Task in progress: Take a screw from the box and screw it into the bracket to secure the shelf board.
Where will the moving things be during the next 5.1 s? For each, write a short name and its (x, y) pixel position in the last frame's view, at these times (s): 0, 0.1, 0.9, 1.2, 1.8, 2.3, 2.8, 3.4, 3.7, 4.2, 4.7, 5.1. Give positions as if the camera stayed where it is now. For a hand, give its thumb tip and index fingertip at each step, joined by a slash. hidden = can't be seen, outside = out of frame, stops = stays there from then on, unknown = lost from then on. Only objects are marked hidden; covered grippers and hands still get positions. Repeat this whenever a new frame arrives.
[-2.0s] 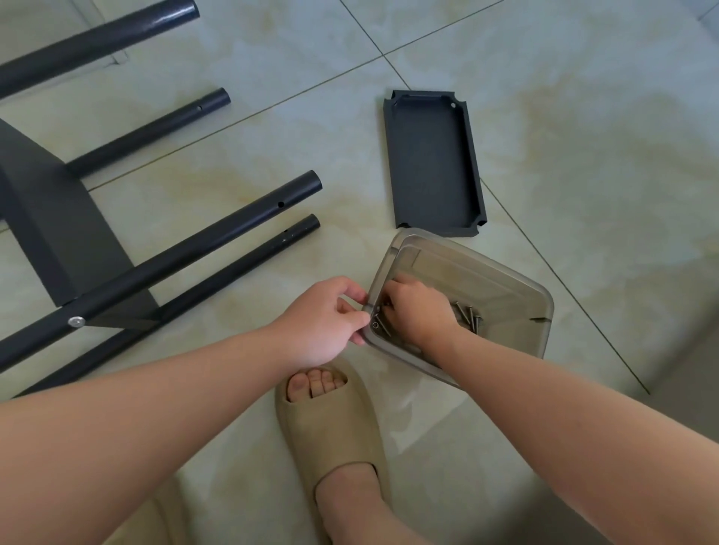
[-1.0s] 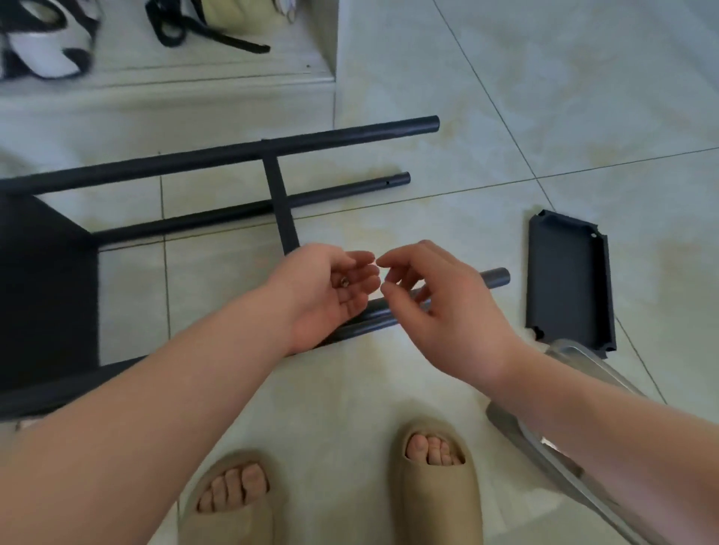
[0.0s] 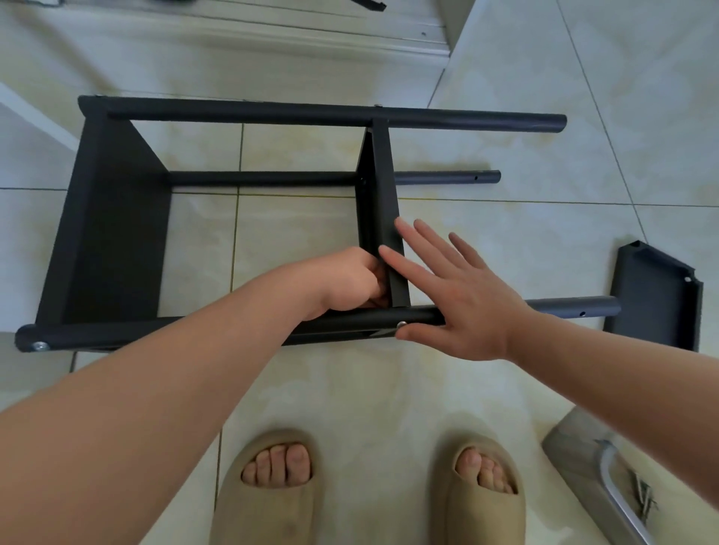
left hand: (381, 293)/(396, 297) (380, 295)/(394, 297) (378, 297)/(390, 300) (377, 298)/(391, 299) (378, 300)/(386, 306) (369, 323)/(383, 324) (375, 317)/(388, 312) (379, 322)/(388, 323) (378, 324)/(391, 328) (373, 323)/(389, 328) (375, 326)/(387, 332) (376, 324)/(392, 329)
right hand: (394, 326)/(384, 244) (392, 327)/(382, 242) (389, 326)/(386, 230) (386, 324)/(386, 231) (390, 324)/(386, 235) (383, 340)/(383, 250) stops

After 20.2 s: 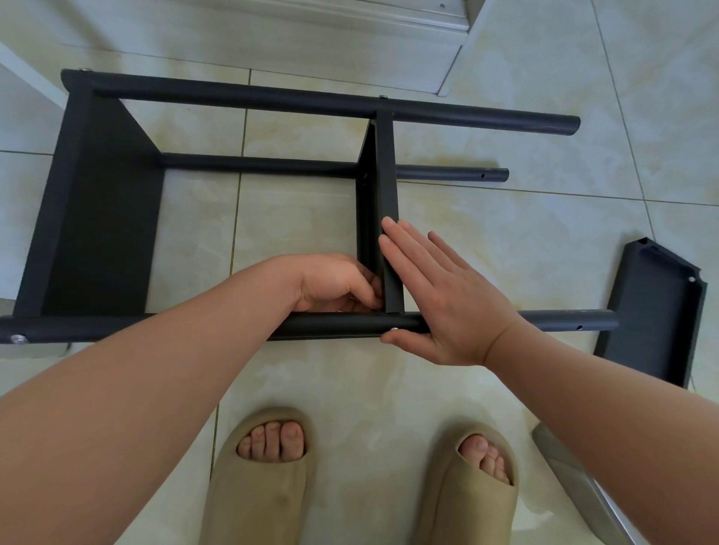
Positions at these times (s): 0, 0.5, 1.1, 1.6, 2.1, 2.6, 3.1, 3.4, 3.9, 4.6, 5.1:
left hand: (375, 308)/(391, 310) (375, 310)/(386, 314) (378, 311)/(390, 319) (375, 309)/(392, 311) (378, 310)/(390, 315) (376, 311)/(392, 311) (376, 310)/(387, 316) (375, 309)/(390, 310) (382, 308)/(394, 321) (374, 308)/(387, 310) (363, 287)/(359, 302)

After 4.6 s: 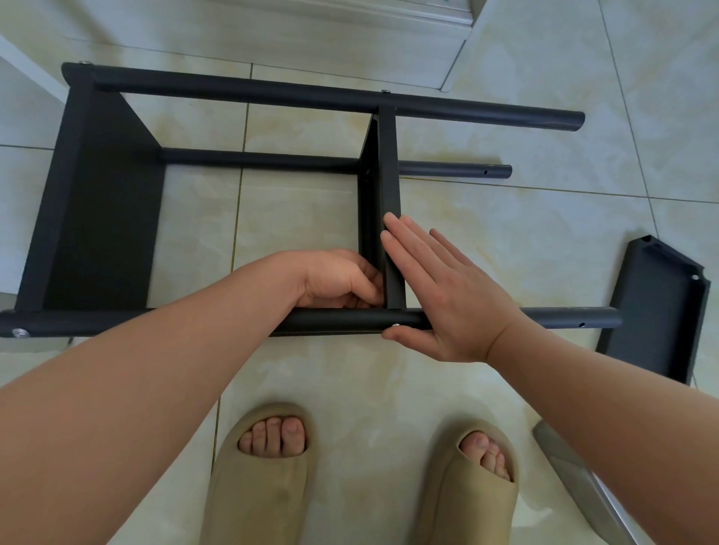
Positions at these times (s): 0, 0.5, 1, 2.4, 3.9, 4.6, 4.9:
black metal shelf rack: (380, 200) (381, 204) (394, 211) (399, 282) (405, 284) (393, 271) (393, 271)
left hand: (376, 305)/(389, 306) (365, 283)/(360, 298) (349, 310)/(350, 307) (342, 177)/(369, 148) (463, 278)/(418, 290) outside (707, 542)/(715, 500)
right hand: (380, 322)/(390, 233) (380, 328)/(386, 230) (497, 304)/(457, 269) (530, 287)/(528, 206) (499, 350)/(490, 324) outside outside/(713, 474)

